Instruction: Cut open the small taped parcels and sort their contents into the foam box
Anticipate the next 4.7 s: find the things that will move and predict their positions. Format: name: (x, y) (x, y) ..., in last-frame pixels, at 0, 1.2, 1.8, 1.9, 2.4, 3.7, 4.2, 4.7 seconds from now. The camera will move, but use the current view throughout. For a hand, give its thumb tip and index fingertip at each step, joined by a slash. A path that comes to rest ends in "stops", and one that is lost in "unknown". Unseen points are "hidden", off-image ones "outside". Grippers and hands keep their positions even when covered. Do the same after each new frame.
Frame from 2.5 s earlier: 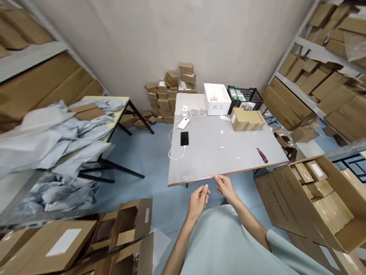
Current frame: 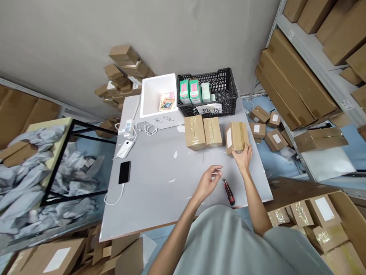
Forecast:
small taped cardboard parcel: (237, 137) (184, 200) (182, 200) (183, 202) (182, 197) (180, 196) (180, 196) (172, 204)
left hand: (222, 172)/(223, 169) (168, 215)/(172, 205) (169, 210)/(170, 201) (170, 211)/(171, 202) (169, 218)/(173, 207) (165, 211)/(167, 202) (166, 209)/(169, 202) (156, 207)/(158, 202)
right hand: (233, 150)/(244, 143) (195, 211)/(203, 196) (194, 203)/(201, 193) (195, 204)/(201, 194) (192, 213)/(201, 200) (196, 205)/(198, 195) (194, 205)/(197, 196) (192, 202)/(194, 197)

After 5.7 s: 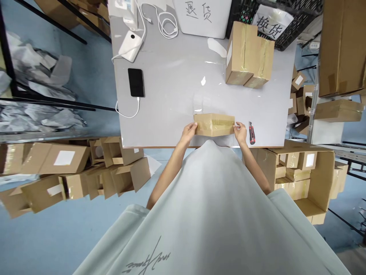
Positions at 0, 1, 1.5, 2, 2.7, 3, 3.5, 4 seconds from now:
small taped cardboard parcel: (214, 125) (208, 125) (208, 123) (208, 122) (207, 116) (208, 120) (209, 126) (214, 124)
left hand: (197, 121)/(199, 125) (195, 128)/(194, 122) (198, 137)/(200, 134) (198, 117)/(198, 112) (197, 122)/(196, 119) (196, 125)/(194, 119) (197, 117)/(196, 114) (196, 127)/(196, 125)
right hand: (234, 122)/(234, 122) (217, 127)/(218, 124) (219, 140)/(217, 135) (215, 118)/(219, 115) (219, 123)/(220, 121) (220, 129)/(221, 125) (223, 141)/(221, 129) (229, 127)/(229, 121)

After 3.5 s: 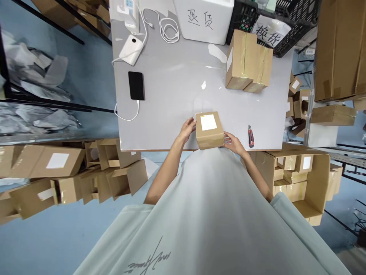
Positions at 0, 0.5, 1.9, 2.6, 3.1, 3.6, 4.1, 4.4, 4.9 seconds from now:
small taped cardboard parcel: (209, 130) (214, 128) (213, 129) (213, 129) (209, 132) (202, 127) (198, 126) stops
red and black utility knife: (250, 136) (250, 136) (250, 136) (249, 132) (231, 131) (220, 136) (214, 124) (192, 127) (188, 126)
small taped cardboard parcel: (241, 60) (241, 60) (258, 65) stops
small taped cardboard parcel: (261, 69) (261, 69) (282, 70) (280, 67) stops
left hand: (197, 120)/(196, 117) (196, 130)/(196, 128) (244, 78)/(238, 74) (197, 107)/(192, 110) (194, 116)/(197, 123) (187, 133)/(186, 124) (184, 131)/(183, 118) (185, 131)/(187, 121) (185, 132)/(188, 121)
right hand: (222, 145)/(221, 133) (229, 131)/(228, 124) (270, 87)/(267, 87) (243, 136)/(245, 133) (228, 124)/(228, 126) (219, 132)/(222, 131) (214, 127)/(219, 117) (198, 132)/(196, 122) (198, 129)/(191, 123)

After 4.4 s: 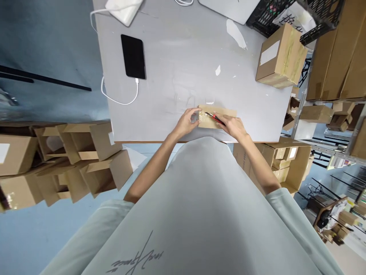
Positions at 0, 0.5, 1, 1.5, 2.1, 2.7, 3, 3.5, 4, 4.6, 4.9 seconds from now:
small taped cardboard parcel: (216, 117) (216, 116) (216, 116) (216, 115) (219, 118) (205, 117) (218, 120) (225, 123) stops
red and black utility knife: (217, 118) (212, 117) (211, 117) (212, 115) (247, 120) (234, 123) (243, 122) (244, 126) (242, 127) (222, 131) (222, 131)
left hand: (199, 122)/(201, 110) (200, 122)/(202, 111) (201, 122)/(201, 110) (203, 121)/(200, 110) (206, 121)/(201, 111) (182, 119)/(177, 108) (201, 123)/(196, 108) (210, 125)/(214, 110) (211, 125)/(213, 109) stops
right hand: (218, 123)/(214, 113) (217, 121)/(208, 113) (215, 120)/(206, 113) (212, 118)/(208, 114) (251, 122)/(241, 119) (227, 118)/(226, 121) (235, 120)/(234, 120) (237, 123)/(236, 124) (237, 129)/(238, 120) (220, 134)/(219, 124) (221, 135)/(219, 125)

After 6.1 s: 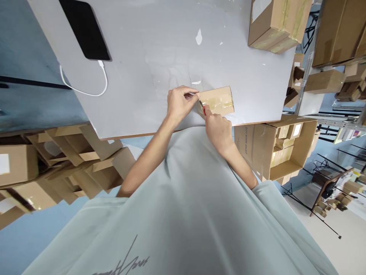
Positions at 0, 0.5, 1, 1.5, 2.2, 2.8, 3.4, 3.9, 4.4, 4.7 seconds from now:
small taped cardboard parcel: (216, 102) (216, 103) (215, 104) (208, 105) (206, 106) (206, 106) (206, 107) (193, 109) (203, 105) (210, 106)
red and black utility knife: (204, 108) (205, 115) (206, 124) (231, 113) (226, 114) (223, 118) (223, 128) (224, 115) (227, 107) (239, 106)
left hand: (198, 95)/(200, 93) (198, 94)/(199, 94) (197, 93)/(198, 93) (191, 93)/(191, 94) (221, 109)/(218, 103) (220, 118)/(221, 104) (219, 125)/(218, 107) (193, 115)/(187, 98) (179, 110)/(179, 101) (190, 114)/(186, 101)
right hand: (209, 118)/(207, 106) (211, 126)/(209, 114) (210, 133)/(208, 122) (225, 110)/(226, 119) (223, 116)/(221, 114) (222, 124)/(226, 115) (223, 133)/(224, 127) (219, 110)/(218, 114) (224, 109)/(223, 109) (234, 107)/(233, 105)

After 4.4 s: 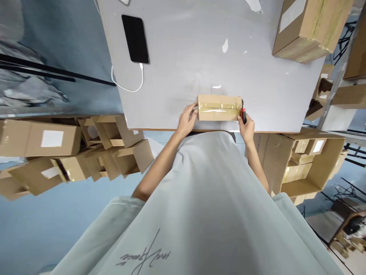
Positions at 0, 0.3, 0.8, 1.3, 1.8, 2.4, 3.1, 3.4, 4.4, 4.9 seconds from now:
small taped cardboard parcel: (220, 108) (226, 109) (225, 109) (225, 109) (225, 108) (225, 109) (225, 110) (222, 111) (228, 112) (229, 111)
red and black utility knife: (243, 112) (255, 113) (217, 112) (216, 111) (216, 111) (213, 110) (259, 112) (269, 112) (251, 112) (250, 111)
left hand: (197, 110)/(198, 103) (207, 115)/(205, 103) (209, 118)/(208, 104) (210, 119)/(208, 104) (211, 118)/(208, 104) (210, 119)/(208, 104) (211, 119)/(208, 105) (207, 118)/(204, 105) (212, 116)/(212, 98) (214, 115)/(216, 99)
right hand: (240, 114)/(238, 114) (251, 113)/(249, 111) (216, 115)/(218, 113) (220, 112)/(219, 111) (216, 116)/(219, 111) (213, 115)/(215, 111) (260, 113)/(259, 113) (267, 113)/(266, 113) (244, 109)/(245, 118) (244, 108)/(244, 117)

